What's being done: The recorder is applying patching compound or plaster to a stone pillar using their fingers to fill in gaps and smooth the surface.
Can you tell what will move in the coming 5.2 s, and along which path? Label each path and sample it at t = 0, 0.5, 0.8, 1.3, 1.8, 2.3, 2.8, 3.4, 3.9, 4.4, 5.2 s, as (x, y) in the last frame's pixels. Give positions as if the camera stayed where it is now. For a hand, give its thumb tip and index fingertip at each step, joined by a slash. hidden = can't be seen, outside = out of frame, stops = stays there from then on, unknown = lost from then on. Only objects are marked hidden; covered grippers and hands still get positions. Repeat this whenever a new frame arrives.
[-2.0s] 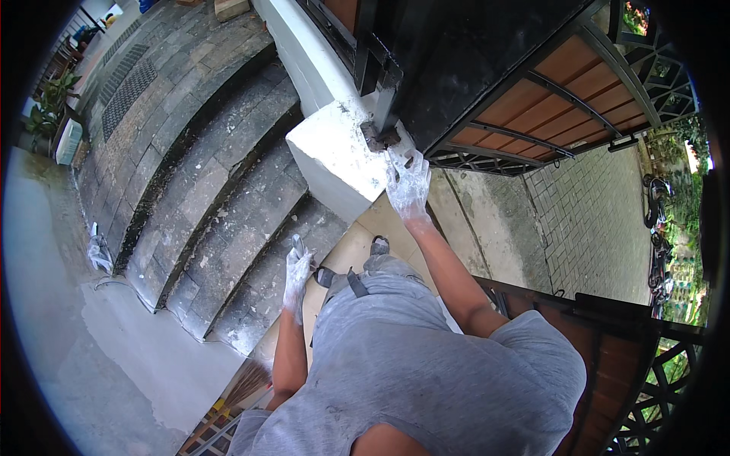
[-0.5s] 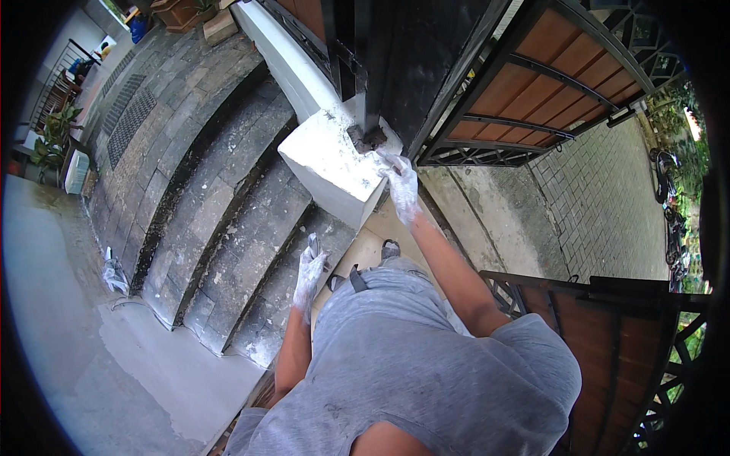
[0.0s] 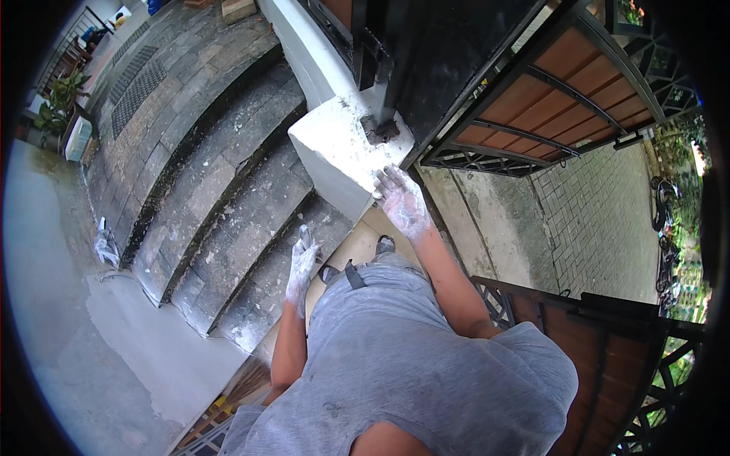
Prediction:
small folded gray sandpaper: (305, 235) (293, 251) (277, 257) (264, 259) (280, 247) (316, 243) (337, 259) (332, 263) (306, 258) (289, 256) (301, 241)
left hand: (320, 243)/(318, 246) (308, 256)/(307, 260) (291, 260)/(290, 266) (278, 262)/(277, 266) (296, 251)/(293, 255) (334, 248)/(329, 253) (355, 259)/(353, 264) (350, 264)/(349, 269) (322, 262)/(319, 268) (304, 260)/(302, 265) (313, 250)/(311, 253)
right hand: (394, 173)/(382, 167) (352, 186)/(343, 183) (324, 202)/(317, 197) (317, 225)/(314, 217) (345, 229)/(345, 229) (401, 218)/(395, 210) (420, 201)/(425, 195) (396, 205)/(397, 201) (396, 194)/(398, 193) (426, 183)/(428, 180) (390, 198)/(381, 165)

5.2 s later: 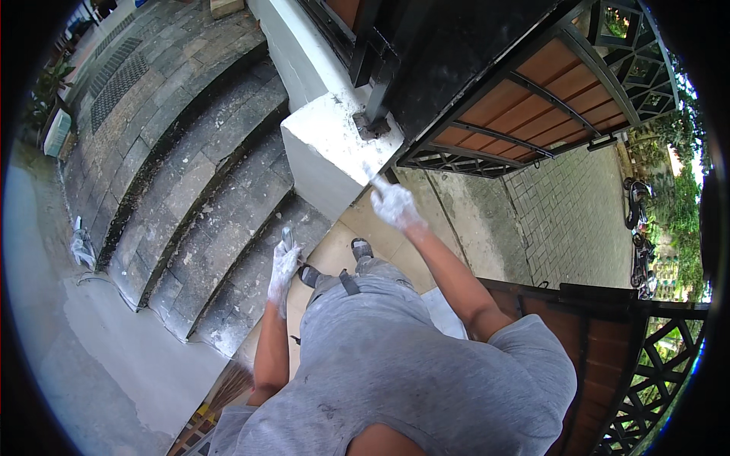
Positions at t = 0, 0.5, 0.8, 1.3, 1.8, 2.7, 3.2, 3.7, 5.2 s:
small folded gray sandpaper: (287, 237) (295, 239) (306, 235) (315, 244) (330, 245) (360, 250) (353, 268) (323, 271) (293, 264)
left hand: (300, 246)/(298, 249) (310, 247)/(307, 250) (321, 242)/(317, 245) (331, 246)/(328, 254) (346, 244)/(342, 252) (370, 263)/(367, 258) (358, 281)/(356, 276) (323, 286)/(316, 283) (307, 269)/(301, 266)
right hand: (379, 193)/(371, 161) (393, 181)/(388, 152) (387, 185)/(380, 155) (371, 245)/(362, 239) (362, 225)/(358, 221) (361, 257)/(357, 253) (351, 272)/(348, 271) (330, 275)/(329, 271) (291, 239)/(290, 239)

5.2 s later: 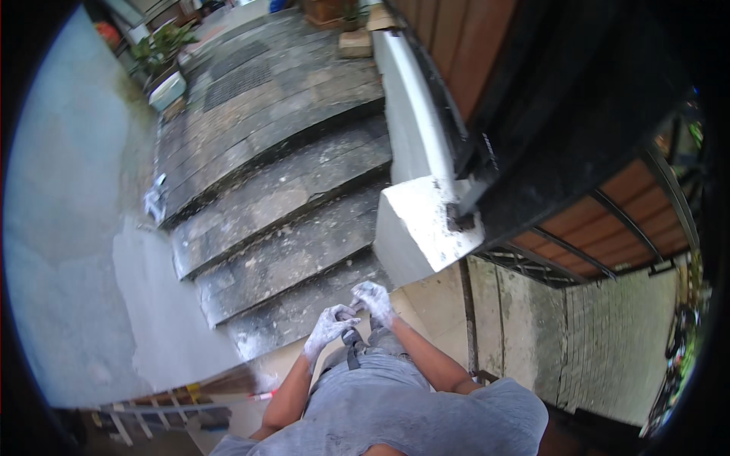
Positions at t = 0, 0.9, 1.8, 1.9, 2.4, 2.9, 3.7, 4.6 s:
small folded gray sandpaper: (347, 313) (268, 300) (201, 262) (209, 251) (224, 137) (204, 112) (238, 27) outside
left hand: (358, 322)/(353, 317) (277, 299)/(270, 296) (212, 261)/(204, 259) (217, 253)/(210, 250) (233, 141)/(228, 136) (215, 111)/(211, 110) (234, 18)/(237, 22) outside
right hand: (354, 292)/(353, 291) (296, 255)/(303, 257) (246, 228)/(259, 228) (254, 217)/(267, 218) (297, 146)/(305, 154) (263, 74)/(268, 74) (246, 30)/(249, 35) outside

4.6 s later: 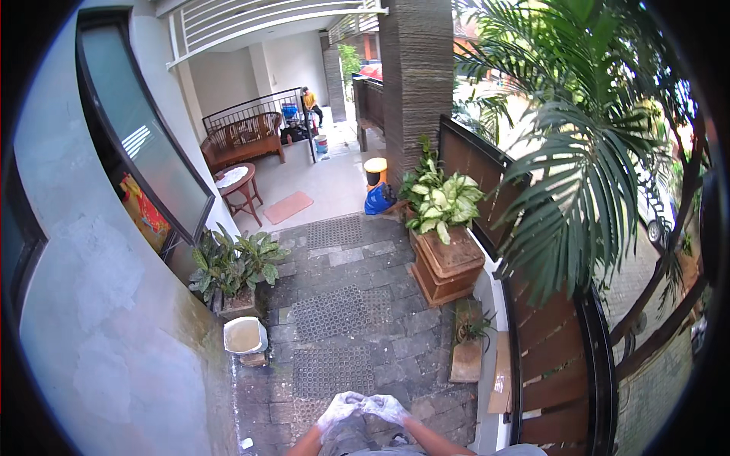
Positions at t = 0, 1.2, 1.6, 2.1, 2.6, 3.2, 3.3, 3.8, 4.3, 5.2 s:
small folded gray sandpaper: (363, 402) (320, 257) (327, 212) (332, 180) (331, 157) (331, 136) (329, 136) (327, 118) (330, 114) (333, 105)
left hand: (364, 402)/(364, 398) (318, 257)/(317, 253) (324, 214)/(325, 213) (327, 182)/(330, 181) (328, 154)/(330, 154) (326, 138)/(324, 140) (323, 138)/(322, 140) (326, 117)/(328, 118) (329, 115)/(331, 116) (332, 105)/(334, 106)
right hand: (365, 407)/(364, 400) (323, 256)/(322, 256) (330, 210)/(329, 211) (332, 180)/(334, 182) (333, 159)/(333, 159) (333, 131)/(334, 134) (332, 131)/(332, 134) (330, 118)/(330, 120) (332, 112)/(332, 114) (334, 104)/(335, 105)

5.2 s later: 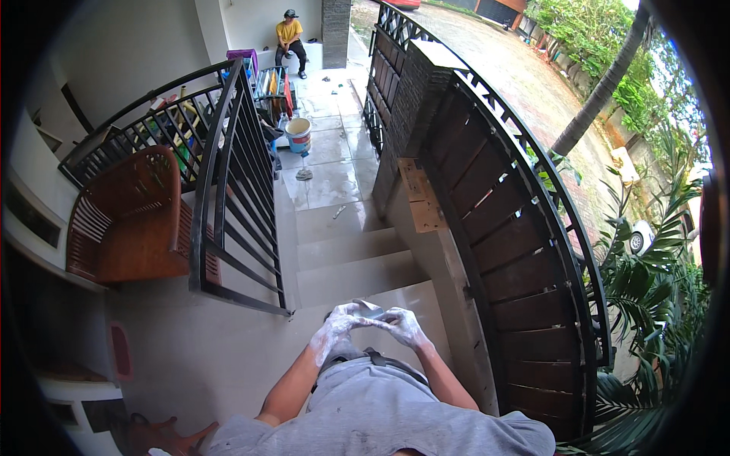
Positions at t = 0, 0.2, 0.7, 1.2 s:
small folded gray sandpaper: (367, 309) (362, 286) (366, 278) (380, 257)
left hand: (366, 321)/(371, 310) (361, 295)/(366, 287) (362, 281)/(369, 280) (375, 257)/(379, 256)
right hand: (376, 325)/(379, 320) (369, 302)/(373, 298) (371, 291)/(373, 284) (386, 262)/(387, 256)

